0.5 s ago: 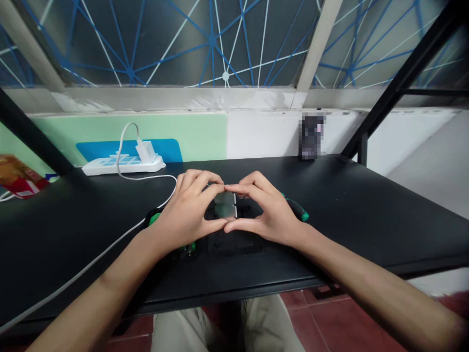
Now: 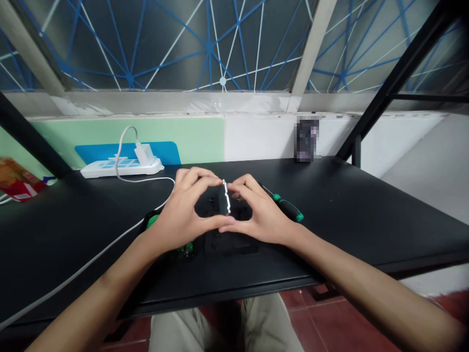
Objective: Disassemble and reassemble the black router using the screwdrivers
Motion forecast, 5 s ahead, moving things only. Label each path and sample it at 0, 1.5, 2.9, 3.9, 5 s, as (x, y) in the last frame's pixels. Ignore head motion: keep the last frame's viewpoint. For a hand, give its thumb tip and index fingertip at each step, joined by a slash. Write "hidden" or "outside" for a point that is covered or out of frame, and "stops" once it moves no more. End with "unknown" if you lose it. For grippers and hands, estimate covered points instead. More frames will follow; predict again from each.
gray metal plate with yellow pad: (225, 199) (231, 221) (230, 226) stops
black and yellow screwdriver: hidden hidden (263, 195) (270, 166) (260, 169)
left hand: (233, 217)/(221, 187) (226, 237)/(222, 218) (226, 237)/(224, 224) (218, 204)/(220, 201) (222, 274)/(221, 225)
right hand: (221, 234)/(220, 187) (240, 240)/(236, 216) (254, 190)/(260, 184) (274, 159)/(284, 146) (266, 167)/(279, 156)

